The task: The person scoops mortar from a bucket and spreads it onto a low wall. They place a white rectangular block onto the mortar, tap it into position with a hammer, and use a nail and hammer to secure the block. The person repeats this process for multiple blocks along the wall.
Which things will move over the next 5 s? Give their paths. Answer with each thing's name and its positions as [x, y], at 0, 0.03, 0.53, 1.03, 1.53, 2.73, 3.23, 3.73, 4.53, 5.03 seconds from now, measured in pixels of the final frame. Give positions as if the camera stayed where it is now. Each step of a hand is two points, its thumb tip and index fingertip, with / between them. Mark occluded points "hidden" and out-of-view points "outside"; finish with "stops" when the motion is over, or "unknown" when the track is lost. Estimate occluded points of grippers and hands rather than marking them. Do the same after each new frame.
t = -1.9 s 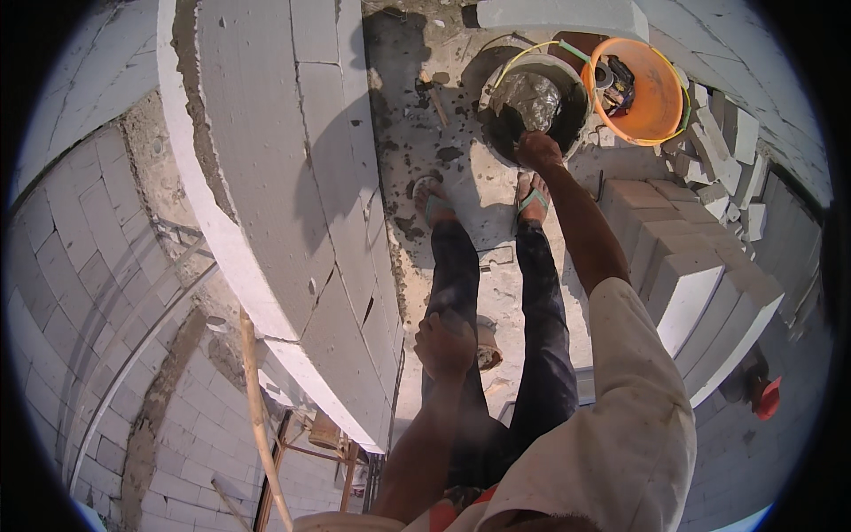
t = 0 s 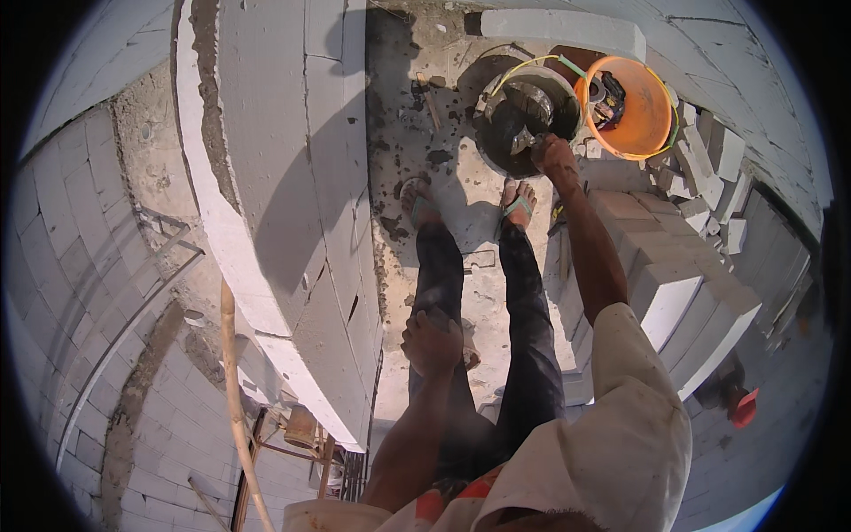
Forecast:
pointed steel masonry trowel: [524, 140] [521, 137] [510, 146] [230, 118] [419, 271] [441, 161] [315, 334] [344, 387] [509, 136] [509, 127]
left hand: [448, 324]/[420, 313] [449, 325]/[421, 315] [470, 323]/[442, 320] [492, 339]/[476, 332] [488, 351]/[477, 345] [496, 352]/[484, 349] [496, 352]/[485, 349] [496, 351]/[480, 348] stops
right hand: [541, 143]/[541, 141] [535, 140]/[534, 138] [526, 178]/[527, 176] [326, 178]/[310, 151] [465, 288]/[455, 270] [474, 212]/[467, 208] [368, 319]/[344, 315] [392, 374]/[370, 369] [525, 176]/[531, 167] [526, 150]/[531, 146]

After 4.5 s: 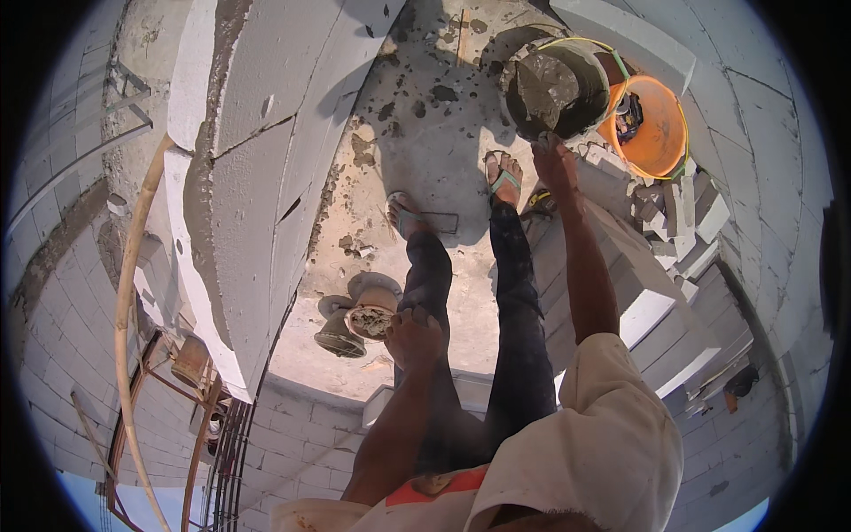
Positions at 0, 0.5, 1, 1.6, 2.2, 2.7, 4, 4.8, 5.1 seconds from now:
pointed steel masonry trowel: [537, 101] [531, 102] [394, 169] [198, 182] outside [527, 100] hidden [523, 174] [535, 188]
left hand: [428, 316]/[412, 309] [427, 318]/[407, 309] [430, 314]/[417, 308] [432, 313]/[420, 305] [431, 317]/[422, 314] [426, 316]/[411, 311] [435, 312]/[423, 306] [429, 298]/[415, 290] [462, 174]/[446, 168]
right hand: [536, 144]/[543, 140] [538, 129]/[543, 129] [454, 231]/[456, 214] [289, 180]/[265, 161] [535, 40]/[548, 3] [542, 119]/[549, 116] outside [502, 216]/[500, 225] [523, 218]/[513, 227]

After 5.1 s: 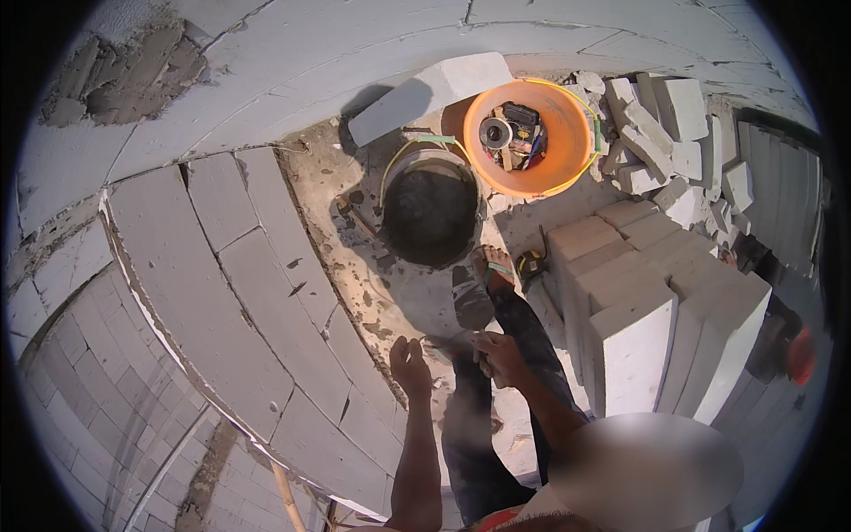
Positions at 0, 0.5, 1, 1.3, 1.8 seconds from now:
pointed steel masonry trowel: [472, 305] [482, 291] [484, 289] [499, 267] [427, 208]
white rectangular block: [429, 96] [449, 91] [428, 108] [378, 224] [362, 363]
left hand: [412, 342]/[406, 340] [379, 89]/[400, 102] [383, 95]/[395, 93] [333, 249]/[345, 230] [382, 402]/[342, 385]
right hand: [475, 338]/[474, 349] [479, 329]/[470, 335] [487, 321]/[476, 328] [497, 301]/[503, 299] [443, 218]/[447, 218]

